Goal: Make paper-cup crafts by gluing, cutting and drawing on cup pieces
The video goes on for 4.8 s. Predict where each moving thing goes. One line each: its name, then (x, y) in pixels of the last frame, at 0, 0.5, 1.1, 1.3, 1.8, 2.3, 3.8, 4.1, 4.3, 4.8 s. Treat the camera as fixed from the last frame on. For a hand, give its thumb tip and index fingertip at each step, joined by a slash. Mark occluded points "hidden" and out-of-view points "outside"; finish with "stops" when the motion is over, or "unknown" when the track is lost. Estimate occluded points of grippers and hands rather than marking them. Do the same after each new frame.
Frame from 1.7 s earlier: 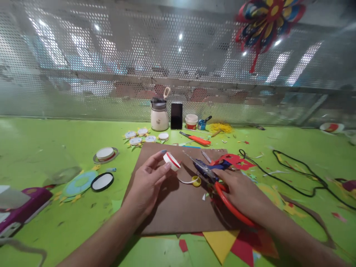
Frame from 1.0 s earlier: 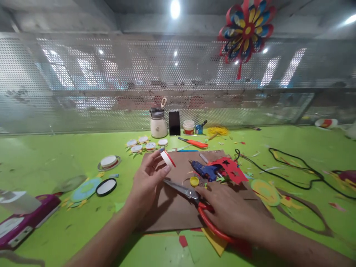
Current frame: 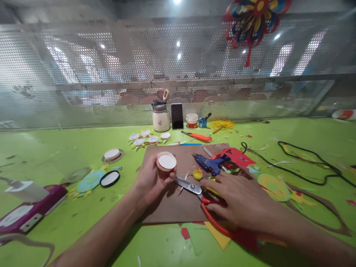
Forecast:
white paper cup base with red stripe: (166, 162) (168, 159) (164, 156) (164, 155) (169, 159) (168, 155) (158, 165) (174, 175) (180, 181) (176, 184)
scissors with red and yellow handles: (204, 195) (207, 194) (207, 194) (207, 196) (205, 194) (205, 193) (199, 182) (202, 169) (199, 163) (195, 164)
left hand: (164, 156)/(171, 158) (160, 149)/(171, 159) (156, 149)/(165, 155) (159, 149)/(162, 153) (168, 152)/(171, 150) (176, 165)/(170, 145) (164, 157)/(165, 153) (186, 175)/(174, 172) (195, 187)/(177, 184) (173, 199)/(176, 172)
right hand: (210, 198)/(201, 185) (217, 174)/(209, 178) (205, 175)/(205, 182) (205, 178)/(199, 177) (204, 172)/(199, 174) (215, 187)/(215, 187) (209, 191)/(207, 177) (207, 177)/(206, 166) (203, 168)/(202, 158) (198, 170)/(198, 161)

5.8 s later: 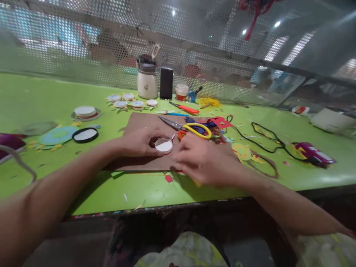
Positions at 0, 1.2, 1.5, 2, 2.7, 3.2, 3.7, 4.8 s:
small red paper hexagon: (169, 179) (169, 179) (169, 179) (166, 188) (163, 189) (163, 166) (162, 148) (161, 146)
right hand: (175, 162)/(177, 165) (175, 204)/(183, 185) (180, 185)/(177, 185) (167, 227)/(171, 196) (176, 204)/(178, 207) (174, 168)/(171, 170) (167, 151)/(169, 154) (165, 155)/(163, 150)

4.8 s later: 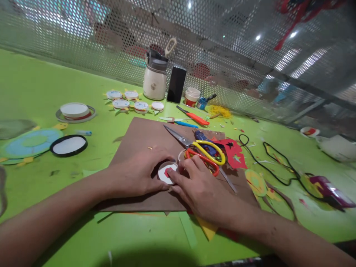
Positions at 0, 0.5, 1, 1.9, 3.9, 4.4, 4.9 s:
right hand: (172, 188)/(169, 176) (171, 189)/(169, 175) (171, 190)/(170, 174) (204, 197)/(193, 190) (206, 198)/(184, 174) (181, 177)/(172, 173) (172, 189)/(170, 175)

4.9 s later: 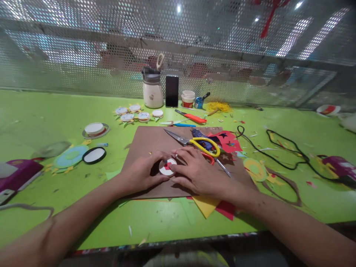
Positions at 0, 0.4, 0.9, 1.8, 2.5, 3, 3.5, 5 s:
right hand: (172, 180)/(171, 170) (172, 180)/(172, 171) (172, 181)/(171, 171) (173, 183)/(170, 170) (174, 184)/(171, 172) (180, 169)/(176, 164) (173, 181)/(169, 170) (175, 181)/(171, 172)

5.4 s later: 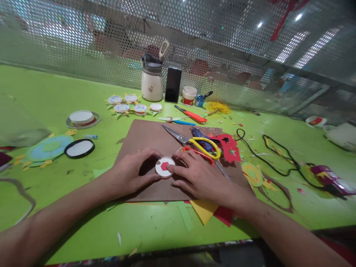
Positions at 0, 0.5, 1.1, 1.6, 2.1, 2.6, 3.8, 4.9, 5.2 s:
left hand: (163, 175)/(163, 161) (163, 175)/(165, 168) (162, 175)/(165, 172) (163, 174)/(167, 171) (161, 174)/(166, 167) (161, 175)/(165, 169) (161, 174)/(167, 170) (161, 176)/(163, 171) (163, 175)/(162, 172)
right hand: (173, 182)/(167, 172) (173, 183)/(168, 171) (175, 177)/(171, 168) (173, 181)/(169, 170) (173, 182)/(166, 169) (174, 181)/(167, 169) (174, 180)/(166, 169) (216, 134)/(217, 146) (214, 133)/(211, 136)

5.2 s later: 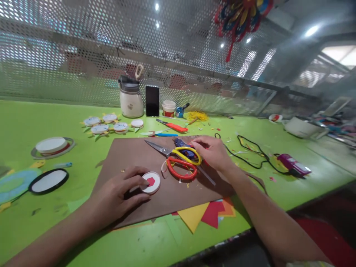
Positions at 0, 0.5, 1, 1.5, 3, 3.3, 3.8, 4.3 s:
left hand: (148, 193)/(147, 190) (149, 190)/(148, 186) (148, 191)/(148, 184) (145, 190)/(148, 181) (146, 194)/(148, 189) stops
right hand: (193, 143)/(190, 146) (207, 132)/(205, 137) (217, 145)/(218, 152) (227, 155)/(228, 161) (180, 128)/(183, 127) (191, 151)/(195, 155) (195, 149)/(196, 151) (183, 160)/(173, 150)

